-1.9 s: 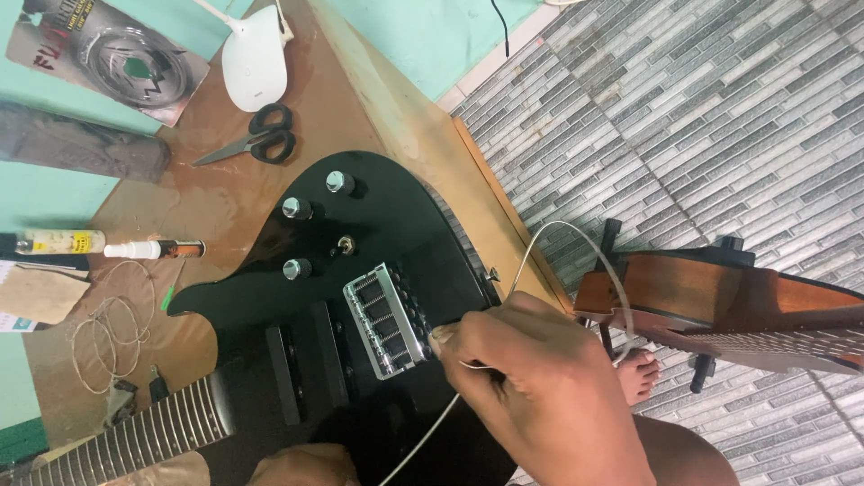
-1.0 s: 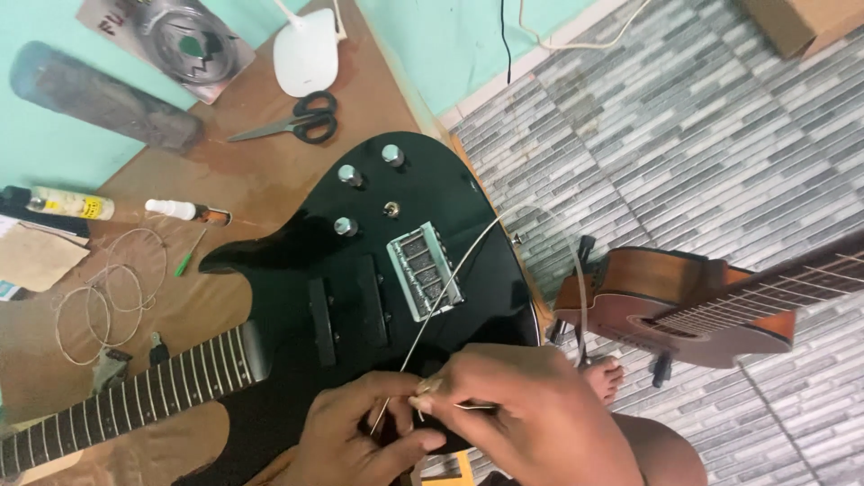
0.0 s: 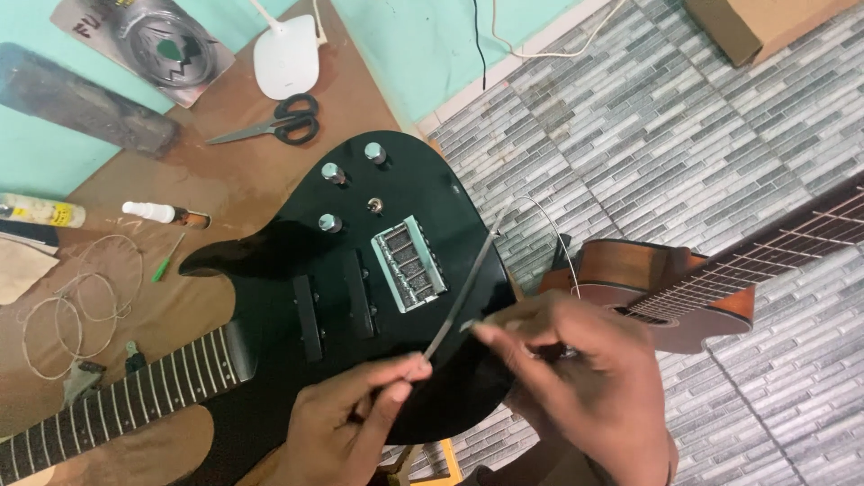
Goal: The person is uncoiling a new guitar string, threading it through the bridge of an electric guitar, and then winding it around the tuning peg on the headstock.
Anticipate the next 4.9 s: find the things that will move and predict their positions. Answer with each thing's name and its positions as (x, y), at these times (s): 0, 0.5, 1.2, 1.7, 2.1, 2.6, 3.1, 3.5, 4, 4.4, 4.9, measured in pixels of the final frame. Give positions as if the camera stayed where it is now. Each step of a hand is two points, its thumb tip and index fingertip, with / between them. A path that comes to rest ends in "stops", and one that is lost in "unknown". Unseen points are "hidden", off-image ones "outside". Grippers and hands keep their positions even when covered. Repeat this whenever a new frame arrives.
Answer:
silver guitar string: (495, 229) (476, 398) (464, 393) (461, 389) (457, 384) (460, 382) (435, 356) (442, 342) (432, 344) (430, 350) (432, 332)
left hand: (409, 391)/(423, 365) (431, 424)/(440, 407) (427, 418)/(437, 406) (425, 416)/(432, 404) (424, 412)/(434, 391) (447, 411)/(433, 407) (395, 339)/(391, 314) (403, 310)/(409, 304) (395, 311)/(399, 309) (388, 314)/(400, 317) (386, 307)/(400, 309)
right hand: (483, 341)/(515, 363) (467, 288)/(488, 308) (463, 302)/(477, 318) (455, 290)/(463, 302) (449, 279)/(453, 285) (444, 278)/(450, 290) (445, 292)/(452, 289) (448, 290)/(450, 286) (426, 301)/(428, 286) (441, 303)/(433, 287) (452, 296)/(439, 283)

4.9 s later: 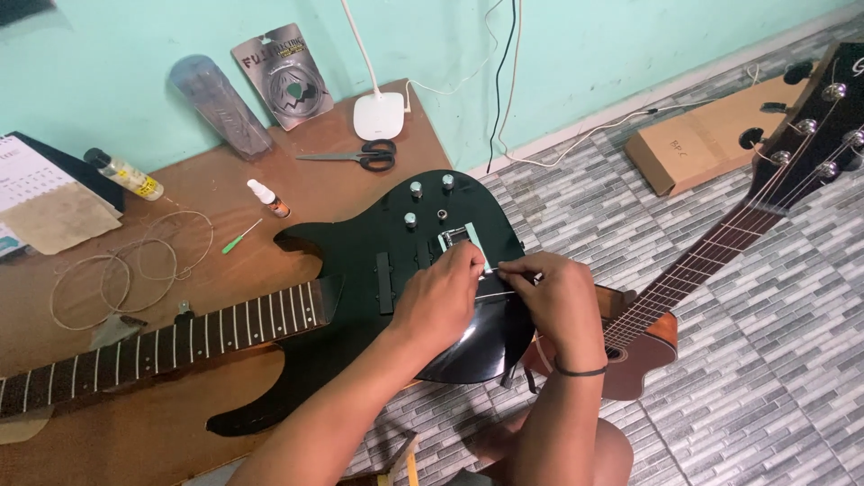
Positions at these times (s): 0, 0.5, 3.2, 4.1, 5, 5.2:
silver guitar string: (494, 294) (461, 285) (46, 412) outside outside outside
left hand: (475, 266)/(478, 273) (441, 271)/(443, 277) outside outside outside outside
right hand: (507, 275)/(499, 266) (499, 289)/(492, 283) (415, 259)/(430, 256) outside outside outside

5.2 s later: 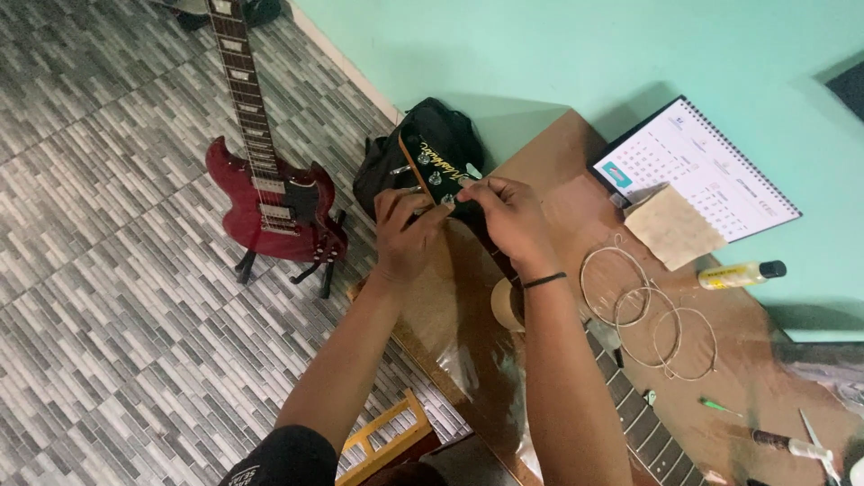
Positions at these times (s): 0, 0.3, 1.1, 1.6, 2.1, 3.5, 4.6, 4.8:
left hand: (439, 206)/(451, 207) (442, 201)/(449, 206) (453, 203)/(452, 194) (453, 212)/(460, 196) (456, 214)/(453, 212) (449, 207)/(434, 199) (442, 197)/(439, 193) (450, 199)/(442, 196)
right hand: (473, 178)/(463, 196) (468, 180)/(458, 202) (466, 190)/(448, 196) (475, 196)/(461, 182) (465, 205)/(472, 182) (461, 205)/(456, 202) (464, 191)/(451, 190) (465, 193)/(456, 189)

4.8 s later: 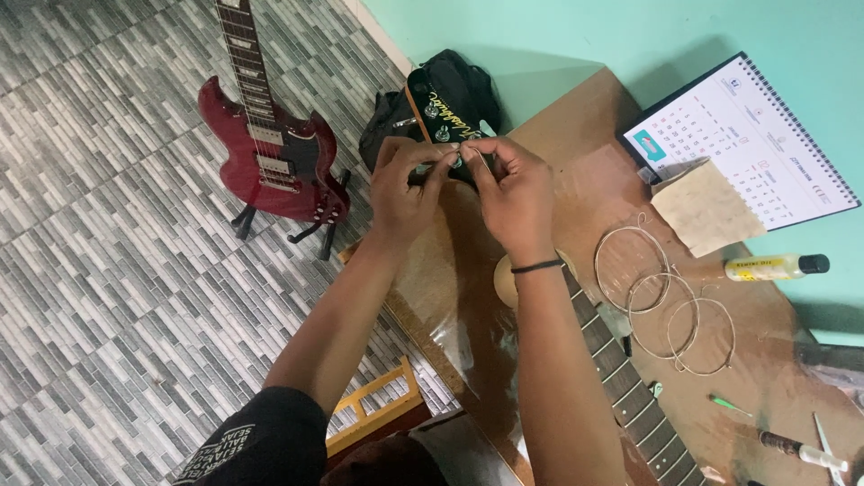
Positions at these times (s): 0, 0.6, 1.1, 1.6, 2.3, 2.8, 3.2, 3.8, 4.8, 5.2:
silver guitar string: (459, 150) (463, 143) (455, 159) (449, 157) (439, 152) (457, 147) (454, 146) stops
black electric guitar: (629, 394) (619, 395) (619, 404) (615, 382) (624, 391) (474, 158) (472, 162) (469, 160) (640, 453) (635, 444)
left hand: (456, 158)/(447, 152) (445, 176)/(437, 145) (442, 164)/(445, 156) (435, 158)/(439, 156) (436, 158)/(437, 164) (433, 161)/(438, 163) (431, 159)/(436, 162) (429, 160)/(437, 161) (446, 162)/(445, 153) (444, 163)/(446, 155)
right hand: (474, 152)/(464, 146) (471, 145)/(473, 147) (467, 154)/(467, 159) (459, 161)/(455, 158) (443, 150)/(444, 158) (465, 138)/(466, 142) (464, 141)/(468, 148) (465, 137)/(475, 160) (466, 137)/(474, 167) (456, 135)/(463, 167)

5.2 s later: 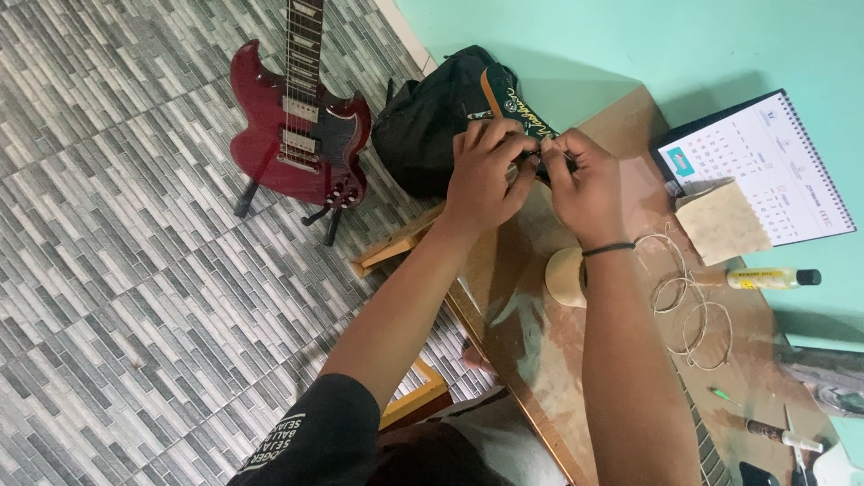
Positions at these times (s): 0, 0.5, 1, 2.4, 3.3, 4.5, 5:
black electric guitar: (695, 429) (686, 407) (686, 404) (728, 474) (545, 159) (718, 446) (700, 419)
left hand: (533, 162)/(535, 155) (539, 157)/(539, 151) (536, 154)/(543, 149) (543, 147)/(541, 142) (529, 145)/(543, 146) (515, 160)/(525, 157) (516, 161)/(530, 155)
right hand: (554, 138)/(554, 168) (560, 135)/(549, 161) (558, 135)/(552, 153) (563, 151)/(560, 147) (566, 152)/(566, 166) (547, 156)/(542, 149) (551, 146)/(540, 145)

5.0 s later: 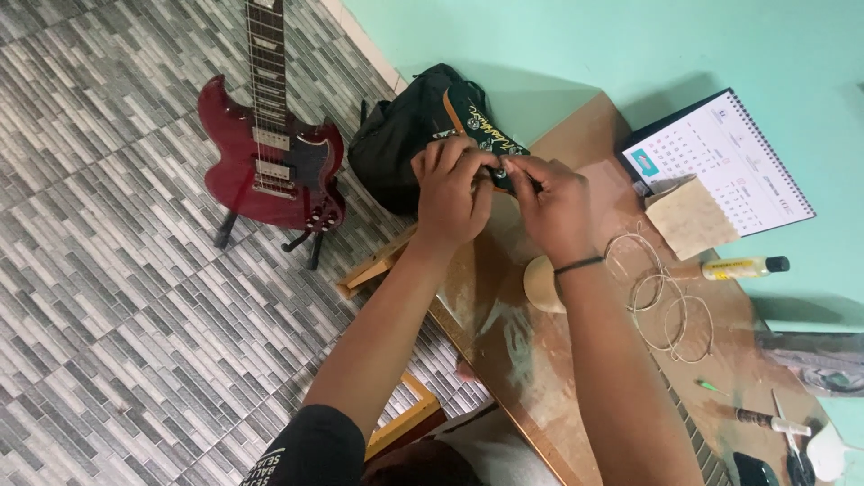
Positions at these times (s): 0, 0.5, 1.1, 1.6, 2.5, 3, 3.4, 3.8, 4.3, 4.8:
silver guitar string: (504, 163) (504, 169) (503, 169) (504, 165) (506, 164) (511, 171) outside (514, 175) stops
black electric guitar: (679, 414) (676, 412) (695, 441) (694, 442) (682, 415) (665, 404) (675, 408) (667, 399) stops
left hand: (482, 175)/(495, 169) (499, 175)/(498, 168) (499, 179)/(495, 175) (499, 175)/(493, 173) (472, 175)/(467, 182) (470, 176)/(470, 180) (477, 171)/(475, 187) (479, 181)/(480, 214) (468, 177)/(475, 198) (477, 168)/(465, 194)
right hand: (513, 158)/(503, 158) (511, 163)/(507, 164) (509, 161)/(506, 164) (510, 157)/(508, 164) (513, 158)/(520, 164) (513, 200)/(514, 170) (509, 204)/(512, 171) (514, 199)/(514, 173) stops

